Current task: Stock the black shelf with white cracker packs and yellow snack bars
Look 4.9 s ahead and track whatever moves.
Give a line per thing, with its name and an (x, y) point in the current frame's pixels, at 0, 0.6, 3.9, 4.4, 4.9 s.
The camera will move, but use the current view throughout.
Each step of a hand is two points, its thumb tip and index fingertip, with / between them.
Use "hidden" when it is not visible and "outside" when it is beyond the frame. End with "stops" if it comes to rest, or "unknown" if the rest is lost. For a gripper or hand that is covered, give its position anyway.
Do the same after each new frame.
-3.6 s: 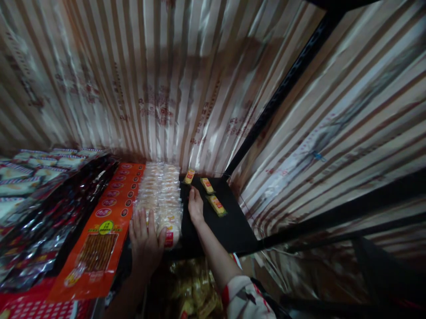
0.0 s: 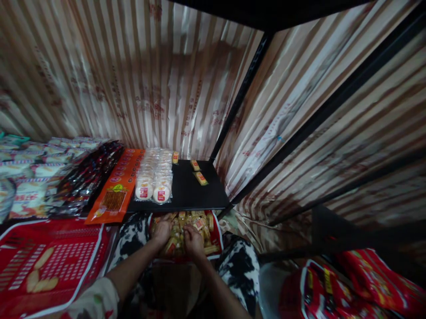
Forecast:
left hand: (171, 223)/(175, 220) (173, 228)/(177, 229) unknown
right hand: (187, 231)/(182, 228) (178, 231)/(175, 220) (186, 163)/(186, 160) (179, 160)/(177, 157) (194, 163)/(198, 161)

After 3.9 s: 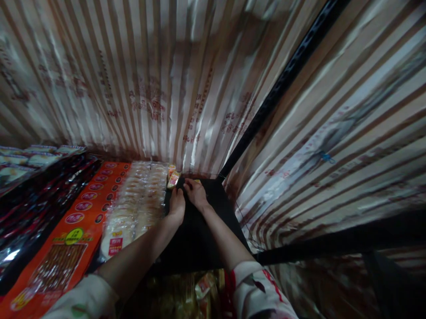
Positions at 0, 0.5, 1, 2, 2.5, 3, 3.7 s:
yellow snack bar: (198, 188) (198, 188) (197, 184) (174, 184) (172, 181) (171, 182) (171, 188)
right hand: (186, 185)/(185, 180) (176, 181)/(173, 176) (197, 184)/(201, 181) (172, 188)/(177, 183) (171, 188)/(178, 182) (173, 188)/(176, 181) (205, 217)/(205, 215)

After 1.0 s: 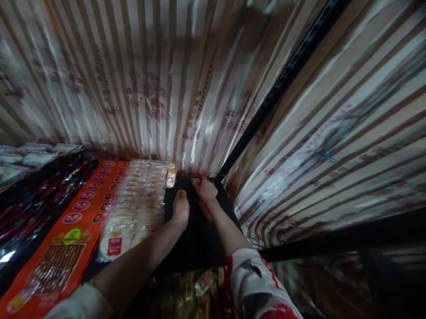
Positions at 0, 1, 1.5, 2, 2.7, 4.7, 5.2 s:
yellow snack bar: (196, 183) (173, 182) (171, 180) (170, 181) (170, 186) hidden hidden
yellow snack bar: (206, 213) (206, 213) (206, 213) (206, 213) (200, 215) (168, 191) (168, 191)
rows of white cracker packs: (136, 207) (136, 207) (136, 207) (136, 207) (136, 207) (142, 202) (151, 197)
right hand: (196, 183)/(200, 180) (171, 186)/(176, 182) (170, 187)/(177, 181) (172, 187)/(175, 179) (205, 216)/(204, 214) (170, 221)/(168, 212) (158, 216)/(164, 207)

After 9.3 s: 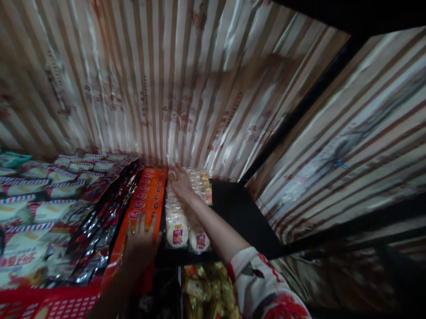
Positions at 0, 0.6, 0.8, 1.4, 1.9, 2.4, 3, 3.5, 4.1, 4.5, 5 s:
left hand: (157, 232)/(155, 216) (158, 231)/(152, 217) (168, 230)/(163, 213) (213, 241)/(212, 227) (214, 240)/(211, 224) (214, 239)/(210, 224) (211, 238)/(206, 223) (209, 239)/(203, 222) (207, 239)/(200, 223) (199, 240)/(196, 223) (153, 196)/(155, 187)
right hand: (172, 173)/(170, 168) (227, 202)/(219, 197) (227, 203)/(219, 197) (178, 184)/(182, 173) (213, 174)/(212, 169) unknown

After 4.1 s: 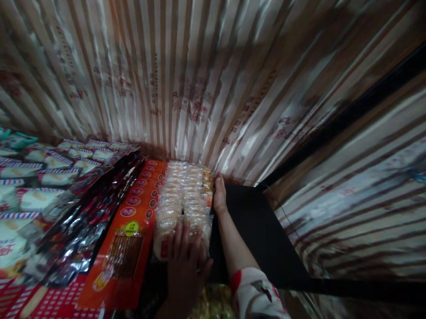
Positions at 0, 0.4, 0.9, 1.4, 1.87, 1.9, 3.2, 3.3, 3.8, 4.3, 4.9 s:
left hand: (208, 255)/(201, 233) (197, 255)/(196, 235) (150, 192)/(155, 182) (157, 191)/(159, 181) (156, 191)/(153, 183) (156, 191)/(154, 185) (163, 214)/(163, 199) (163, 214)/(160, 198) (161, 217)/(156, 200) (162, 201)/(160, 191) (184, 297)/(188, 273)
right hand: (218, 179)/(218, 172) (226, 213)/(228, 199) (189, 243)/(191, 218) (186, 244)/(190, 222) (199, 267)/(218, 244) (200, 270)/(217, 247) (189, 253)/(202, 235) (189, 253)/(204, 235) (199, 244)/(208, 228) (199, 239)/(204, 224) (203, 247)/(211, 230)

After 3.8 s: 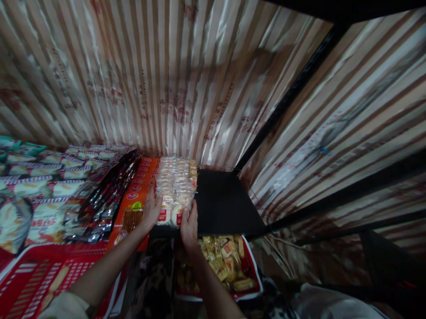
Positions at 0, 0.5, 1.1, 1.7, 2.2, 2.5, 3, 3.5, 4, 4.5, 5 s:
left hand: (159, 194)/(155, 184) (158, 184)/(157, 179) (179, 240)/(181, 227) (180, 237)/(185, 223) (180, 237)/(184, 221) (175, 233)/(174, 215) (168, 229)/(163, 213) (168, 231)/(168, 212) (175, 243)/(182, 228) (186, 273)/(189, 271) (187, 273)/(188, 272)
right hand: (187, 208)/(194, 200) (187, 206)/(192, 199) (190, 210)/(197, 202) (188, 206)/(192, 196) (187, 205)/(191, 195) (187, 206)/(191, 196) (187, 206)/(191, 196) (187, 206)/(194, 196) (197, 235)/(199, 220) (221, 260)/(216, 249) (215, 256)/(212, 250)

